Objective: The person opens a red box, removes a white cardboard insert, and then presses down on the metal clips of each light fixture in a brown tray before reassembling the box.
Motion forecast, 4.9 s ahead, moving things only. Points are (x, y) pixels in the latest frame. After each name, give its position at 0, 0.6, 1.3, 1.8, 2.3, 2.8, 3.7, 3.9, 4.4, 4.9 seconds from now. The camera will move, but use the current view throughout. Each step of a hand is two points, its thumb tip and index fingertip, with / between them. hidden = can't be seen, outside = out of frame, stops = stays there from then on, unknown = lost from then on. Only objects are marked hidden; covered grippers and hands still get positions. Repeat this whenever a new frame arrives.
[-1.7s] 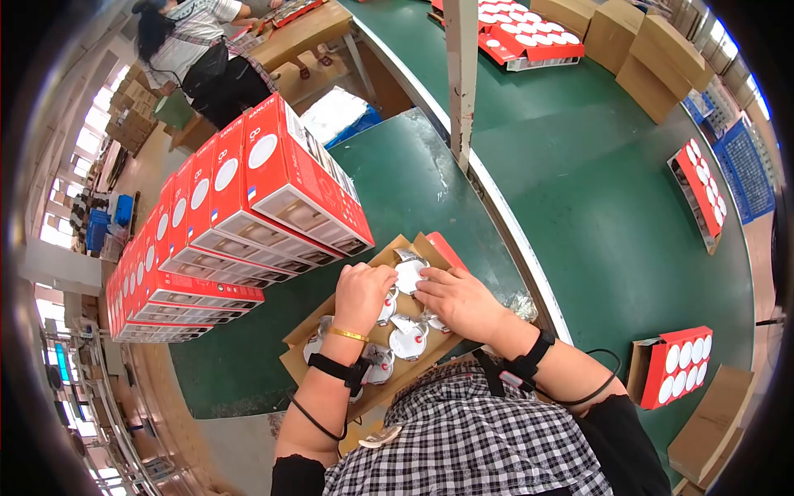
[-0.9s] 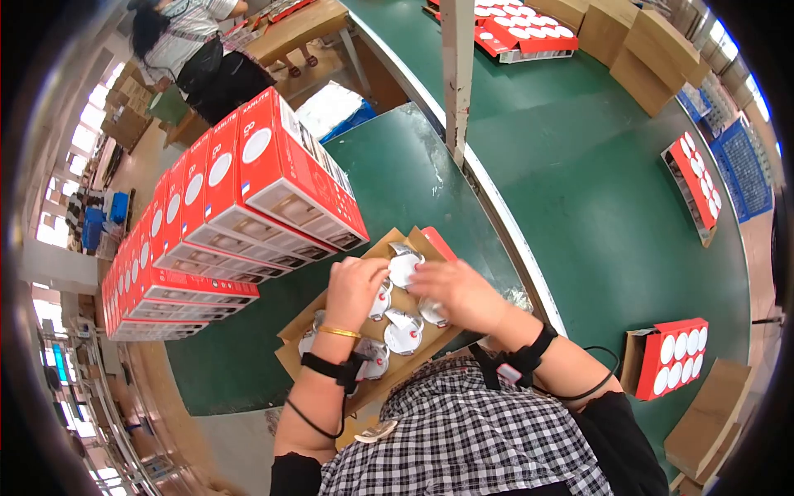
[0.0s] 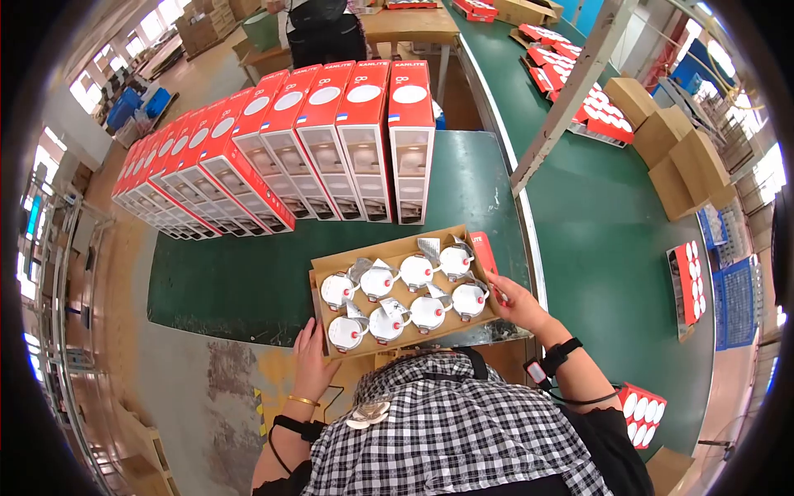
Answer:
red and brown tray of eight lights: (403, 293) (379, 269) (398, 292) (565, 309) (622, 279) (628, 178) (622, 158) stops
empty red product box: (484, 254) (484, 254) (470, 291) (549, 342) (597, 311) (604, 200) (600, 176) stops
red Xanlite product box: (411, 136) (411, 136) (411, 136) (411, 136) (411, 136) (411, 136) (457, 169) (449, 247) (451, 314) (465, 324)
small metal blade tool: (499, 294) (501, 246) (501, 290) hidden hidden hidden (568, 271) (569, 285) (501, 338) (517, 349)
left hand: (340, 360)/(321, 322) (284, 294)/(280, 293) (312, 316)/(326, 312) (508, 270)/(504, 273) (577, 260)/(578, 246) (421, 178)/(411, 126) (467, 205)/(456, 170) (429, 292)/(425, 238) (426, 417)/(420, 357) (437, 430)/(438, 376)
right hand: (491, 303)/(484, 269) (479, 254)/(484, 260) (491, 292)/(496, 293) (591, 368)/(593, 356) (603, 347)/(601, 342) (596, 215)/(588, 215) (571, 270)/(565, 271) (570, 291)/(565, 286) (506, 354)/(497, 346) (528, 358)/(515, 366)

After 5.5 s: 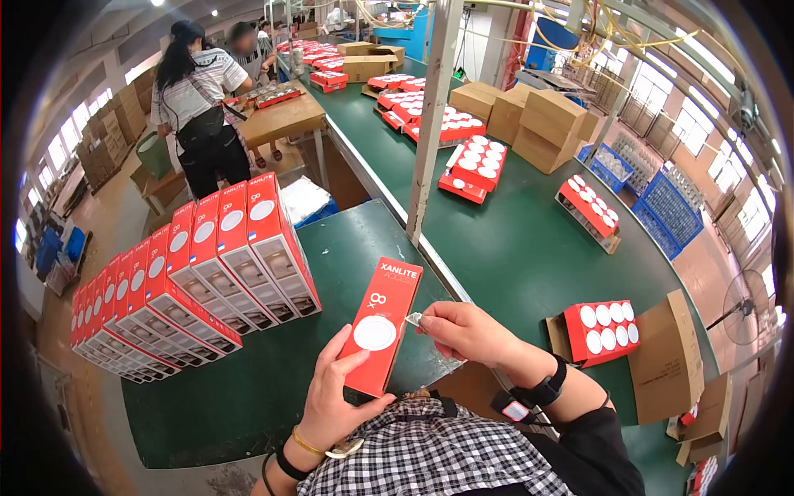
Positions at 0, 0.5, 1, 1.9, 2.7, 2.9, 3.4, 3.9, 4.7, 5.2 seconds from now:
red Xanlite product box: (383, 329) (388, 333) (400, 338) (399, 349) (407, 353) (408, 352) (416, 326) (392, 380) (396, 391) (391, 397)
small metal blade tool: (416, 320) (416, 334) (428, 347) (442, 315) (441, 305) (436, 303) (458, 251) (467, 294) (476, 346) (464, 352)
left hand: (392, 400)/(365, 353) (395, 403)/(370, 361) (391, 404)/(377, 361) (400, 365)/(404, 350) (405, 360)/(406, 353) (400, 365)/(404, 362) (366, 389)/(334, 376) (329, 383)/(307, 376) unknown
right hand: (423, 318)/(427, 339) (418, 334)/(418, 351) (432, 352)/(424, 360) (446, 337)/(432, 305) (447, 335)/(432, 301) (444, 341)/(431, 302) (457, 272)/(463, 265) (486, 350)/(478, 360) (468, 352)/(465, 353) (461, 363)/(459, 349)

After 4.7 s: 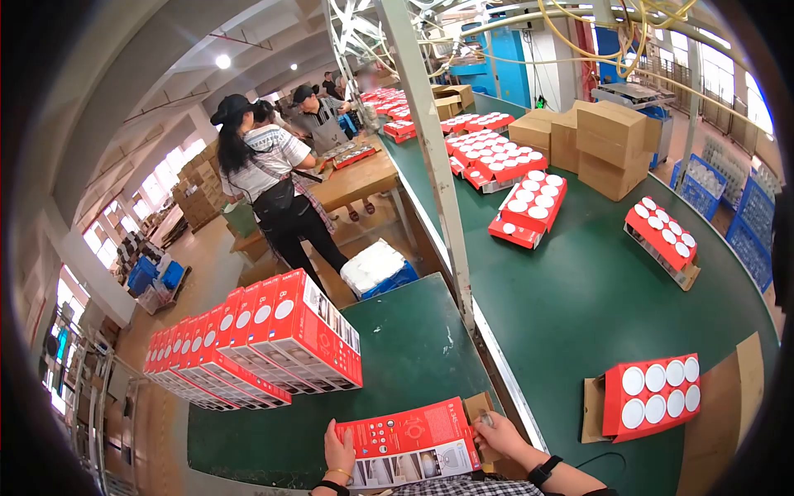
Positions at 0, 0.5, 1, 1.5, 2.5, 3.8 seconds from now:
red Xanlite product box: (407, 446) (405, 449) (407, 454) (410, 455) (413, 459) (408, 463)
small metal blade tool: (486, 420) (479, 423) (482, 435) (487, 428) (482, 419) (511, 473)
right hand: (474, 426)/(476, 425) (471, 434)/(476, 419) (471, 454)/(476, 433) (472, 438)/(482, 429) (471, 431)/(481, 415) (502, 480)/(496, 474)

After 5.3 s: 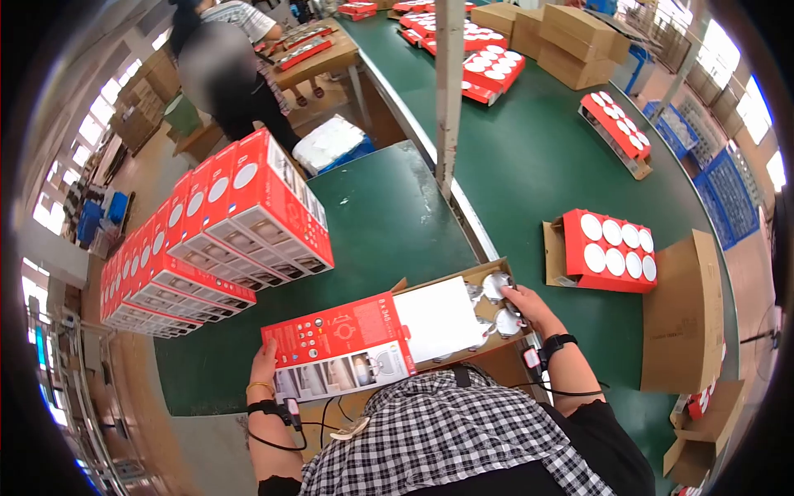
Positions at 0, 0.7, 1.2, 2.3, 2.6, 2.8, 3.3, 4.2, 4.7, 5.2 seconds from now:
red Xanlite product box: (337, 347) (282, 345) (308, 333) (310, 339) (310, 339) (310, 339) (310, 339) hidden hidden hidden
brown cardboard tray of eight lights: (462, 316) (473, 315) (482, 318) (485, 316) (486, 320) (484, 323) (458, 315) (342, 343) (343, 358) (342, 361)
white insert sheet: (437, 319) (445, 317) (464, 316) (321, 326) (299, 343) (300, 344) (300, 344) hidden hidden hidden
left hand: (270, 337)/(276, 339) (224, 399)/(216, 382) (256, 360)/(252, 349) (285, 345)/(290, 341) (275, 357)/(267, 347) (395, 359)/(394, 350) (361, 369)/(360, 364) (252, 390)/(257, 379) (249, 384)/(235, 366) (261, 359)/(262, 352)
right hand: (500, 290)/(498, 294) (520, 289)/(518, 295) (536, 295)/(531, 300) (542, 299)/(536, 307) (542, 302)/(537, 310) (543, 304)/(537, 311) (517, 286)/(516, 296) (364, 312)/(398, 299) (336, 343)/(336, 332) (289, 371)/(270, 355)

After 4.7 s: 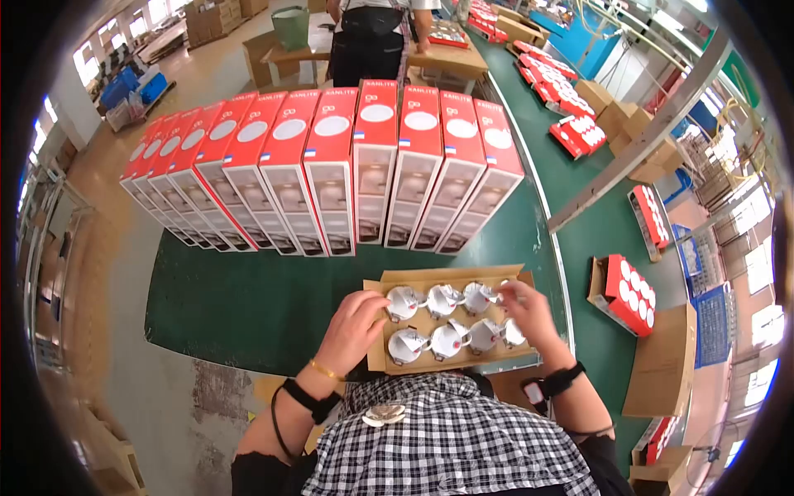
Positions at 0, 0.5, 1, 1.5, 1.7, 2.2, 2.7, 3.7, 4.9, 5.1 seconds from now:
left hand: (380, 321)/(381, 296) (387, 297)/(388, 291) (388, 297)/(391, 292) (389, 297)/(390, 293) (389, 298)/(390, 292) (391, 333)/(391, 327) (431, 295)/(428, 295) (436, 296)/(435, 294) (475, 298)/(475, 295) (482, 326)/(482, 322)
right hand: (502, 298)/(499, 290) (420, 318)/(408, 295) (423, 315)/(410, 295) (421, 314)/(411, 296) (423, 314)/(411, 297) (441, 362)/(427, 348) (463, 321)/(456, 310) (465, 323)/(455, 308) (499, 328)/(495, 310) (499, 346)/(500, 326)

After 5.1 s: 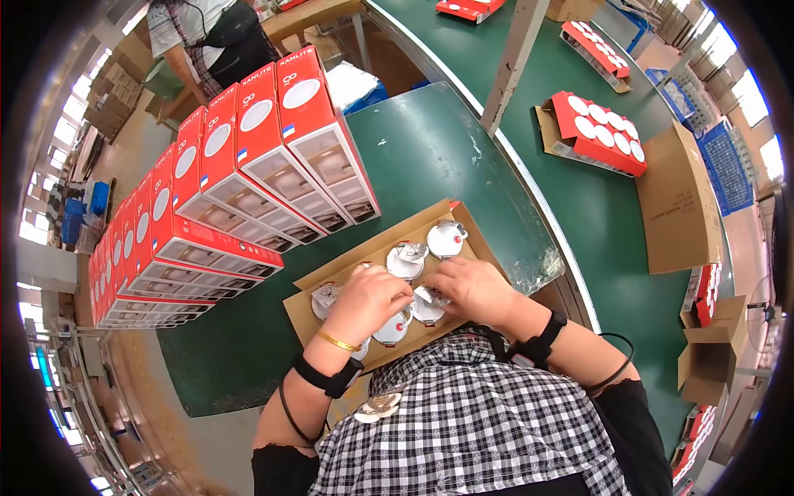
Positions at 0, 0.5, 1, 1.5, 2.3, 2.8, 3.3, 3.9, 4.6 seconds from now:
small metal blade tool: hidden hidden (484, 262) (484, 262) (484, 266) (461, 239) hidden hidden hidden
left hand: (406, 297)/(404, 293) (430, 284)/(428, 280) (458, 288)/(456, 283) unknown
right hand: (442, 308)/(431, 287) (488, 287)/(478, 270) (491, 296)/(485, 276) (492, 298)/(483, 276) (490, 278)/(480, 253) (469, 263)/(460, 243) stops

